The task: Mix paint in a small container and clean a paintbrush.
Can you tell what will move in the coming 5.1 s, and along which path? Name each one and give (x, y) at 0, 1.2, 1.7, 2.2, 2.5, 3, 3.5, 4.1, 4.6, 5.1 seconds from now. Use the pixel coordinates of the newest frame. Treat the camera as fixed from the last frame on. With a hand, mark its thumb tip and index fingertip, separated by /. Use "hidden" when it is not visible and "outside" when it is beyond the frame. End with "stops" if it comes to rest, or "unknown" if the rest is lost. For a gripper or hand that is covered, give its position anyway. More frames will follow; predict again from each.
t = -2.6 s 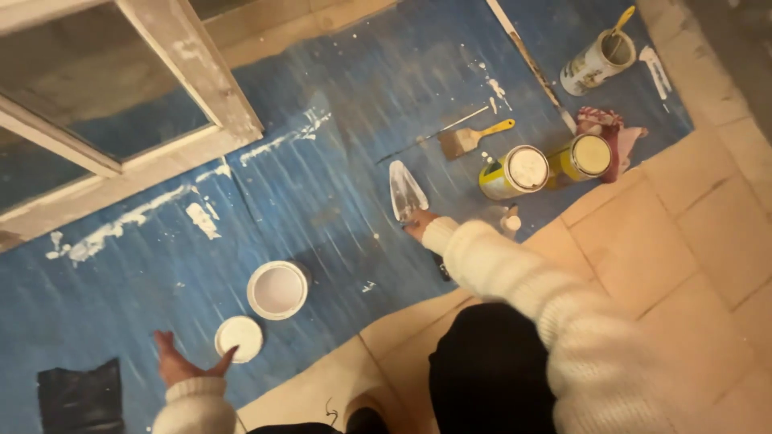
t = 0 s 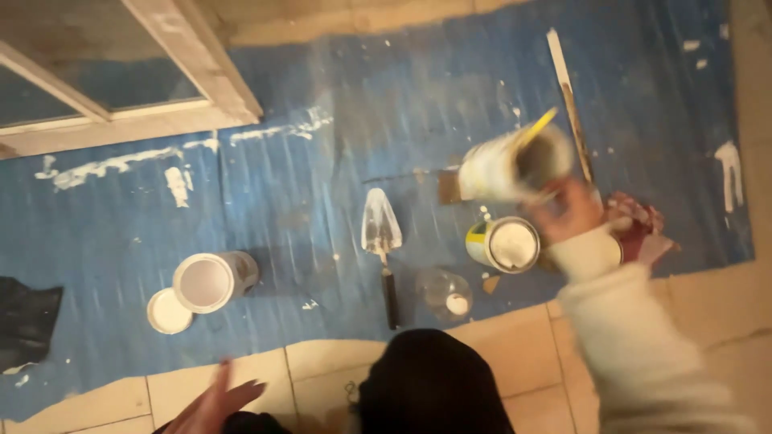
open tin of dark solvent: (513, 166) (417, 252) (422, 246) (422, 246) (422, 246) (435, 232) (436, 248) stops
paintbrush with bright yellow handle: (534, 131) (421, 238) (436, 238) (428, 239) (451, 237) (488, 232) (473, 239) (485, 239) (472, 244) (483, 241)
left hand: (235, 411)/(232, 373) outside/(267, 431) outside/(278, 425) outside/(294, 422) (279, 426)/(309, 383) (415, 276)/(404, 216) (430, 282)/(420, 219) stops
right hand: (524, 204)/(542, 185) (430, 253)/(419, 220) (433, 239)/(441, 231) (421, 244)/(432, 240) (463, 236)/(467, 231) (517, 231)/(513, 226) (485, 238)/(486, 233) (498, 233)/(501, 229) (482, 249)/(480, 240) (495, 241)/(493, 234)

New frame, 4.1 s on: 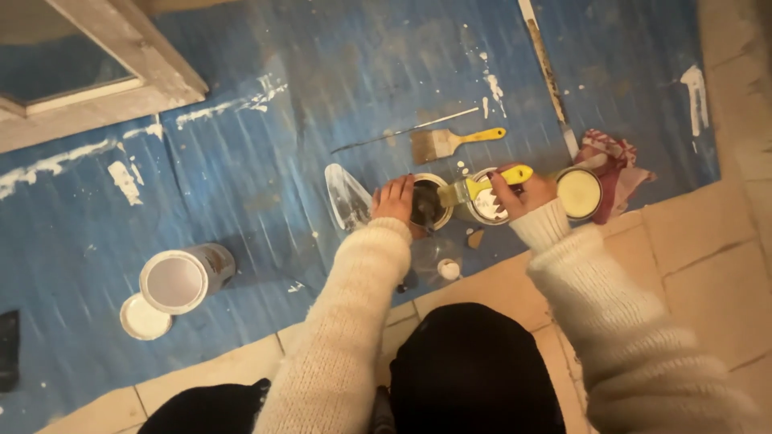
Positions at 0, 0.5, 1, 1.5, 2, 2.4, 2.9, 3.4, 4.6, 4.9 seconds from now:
paintbrush with bright yellow handle: (480, 186) (466, 193) (477, 188) (479, 182) (469, 183) (474, 182) (495, 171) (476, 184) (500, 172) (470, 182)
right hand: (493, 179)/(495, 174) (478, 196)/(474, 188) (490, 188)/(487, 180) (489, 183)/(486, 176) (479, 183)/(474, 177) (485, 181)/(480, 174) (500, 173)/(496, 167) (478, 178)/(483, 182) (502, 165)/(503, 171) (475, 172)/(477, 178)

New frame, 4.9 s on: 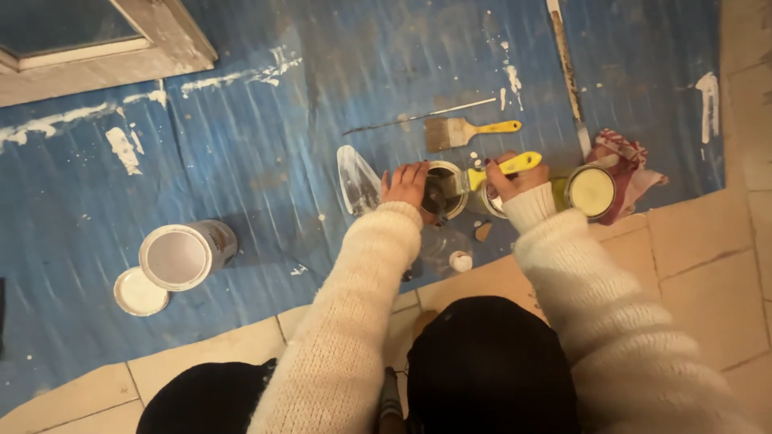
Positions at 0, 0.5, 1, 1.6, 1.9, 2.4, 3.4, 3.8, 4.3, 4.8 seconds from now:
paintbrush with bright yellow handle: (485, 175) (505, 170) (486, 181) (507, 167) (473, 178) (488, 182) (486, 174) (485, 177) (500, 181) (479, 177)
right hand: (491, 165)/(492, 171) (519, 158)/(518, 160) (494, 170)/(492, 174) (514, 158)/(516, 164) (480, 182)/(478, 176) (498, 188)/(492, 182) (497, 166)/(500, 166) (501, 180)/(493, 168) (512, 185)/(505, 179) (487, 174)/(485, 169)

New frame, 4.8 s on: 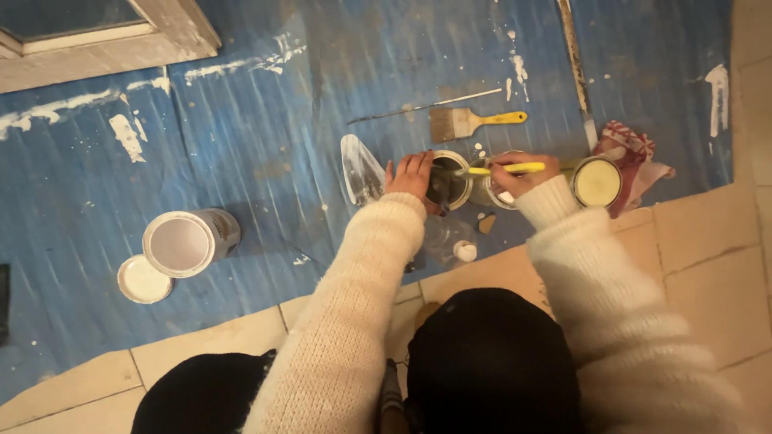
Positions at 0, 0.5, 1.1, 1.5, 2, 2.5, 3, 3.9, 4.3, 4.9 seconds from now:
open tin of dark solvent: (448, 181) (448, 184) (445, 182) (446, 177) (432, 182) stops
paintbrush with bright yellow handle: (487, 171) (484, 159) (501, 174) (484, 170) (658, 170) (652, 197) (654, 176) (420, 156) (395, 122) (390, 147)
pink patterned rag: (632, 162) (632, 162) (632, 162) (632, 162) (632, 162) (655, 164) (627, 153) (190, 48) (225, 43) (244, 27)
left hand: (438, 216)/(429, 151) (436, 214)/(429, 150) (435, 215)/(428, 151) (436, 211)/(429, 147) (422, 216)/(413, 153) (382, 190)/(377, 131) (391, 154)/(368, 106) (281, 89)/(279, 55) (301, 116)/(300, 71) (264, 82)/(305, 41)
right hand: (495, 168)/(493, 163) (496, 157)/(493, 155) (514, 167)/(516, 167) (491, 157)/(497, 165) (602, 177)/(605, 173) (639, 194)/(650, 188) (661, 165)/(679, 156) (392, 204)/(397, 180) (459, 152)/(437, 119) (418, 157)/(410, 149)

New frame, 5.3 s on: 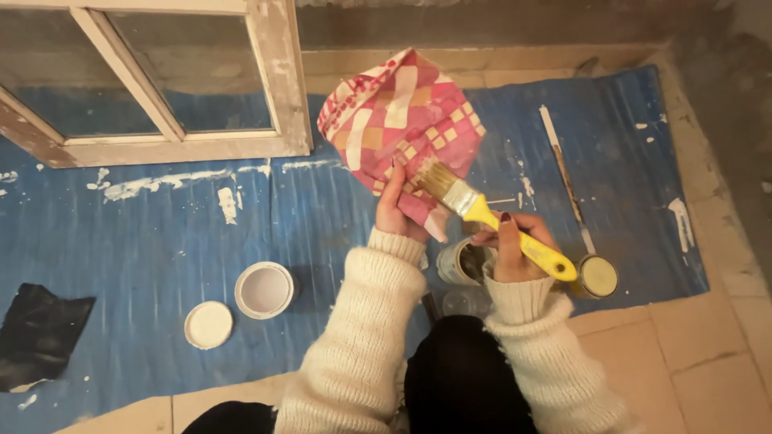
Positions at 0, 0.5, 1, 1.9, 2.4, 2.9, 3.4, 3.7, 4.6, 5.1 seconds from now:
paintbrush with bright yellow handle: (482, 211) (581, 226) (589, 225) (649, 243) (610, 251) (645, 267) (587, 266) (681, 294) (548, 182) (509, 169)
pink patterned rag: (402, 130) (400, 120) (426, 146) (438, 133) (468, 144) (469, 173) (447, 169) (404, 172) (453, 163) (453, 163)
open can of white paint: (265, 289) (265, 289) (265, 289) (265, 289) (265, 289) (265, 289) (265, 289) (265, 289) (265, 289) (283, 291)
left hand: (393, 164)/(415, 145) (428, 165)/(432, 141) (464, 187)/(468, 167) (468, 178)/(476, 154) (489, 189)/(508, 170) (503, 206)/(517, 186) (490, 196)/(505, 181) (452, 179)/(459, 171) (306, 344)/(244, 295) (252, 291)/(267, 277)
right hand: (507, 221)/(500, 221) (625, 258)/(622, 248) (618, 243)/(616, 229) (664, 267)/(658, 254) (644, 264)/(632, 255) (667, 277)/(662, 273) (612, 298)/(602, 287) (682, 321)/(674, 311) (576, 207)/(569, 202) (539, 186)/(535, 184)

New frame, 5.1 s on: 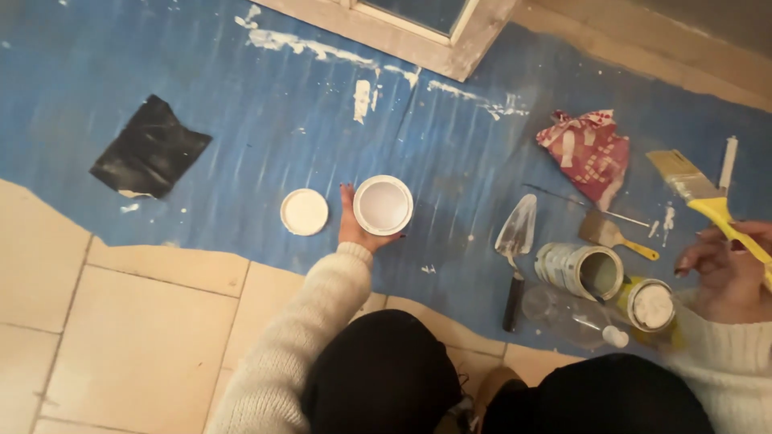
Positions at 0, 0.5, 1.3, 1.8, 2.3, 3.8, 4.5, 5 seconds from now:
paintbrush with bright yellow handle: (714, 210) outside (527, 278) hidden hidden (253, 342) stops
open can of white paint: (382, 206) (391, 208) (401, 204) stops
thin metal stirring rod: (589, 206) (589, 206) (589, 206) (596, 212) (646, 239) (415, 196) stops
left hand: (355, 191)/(364, 182) (390, 211)/(371, 183) (565, 301)/(612, 258) unknown
right hand: (747, 248)/(735, 243) outside (532, 251)/(536, 231) (558, 202)/(558, 196) (595, 165)/(608, 151) (414, 196)/(416, 193) (417, 205)/(419, 205) (421, 203)/(423, 207)

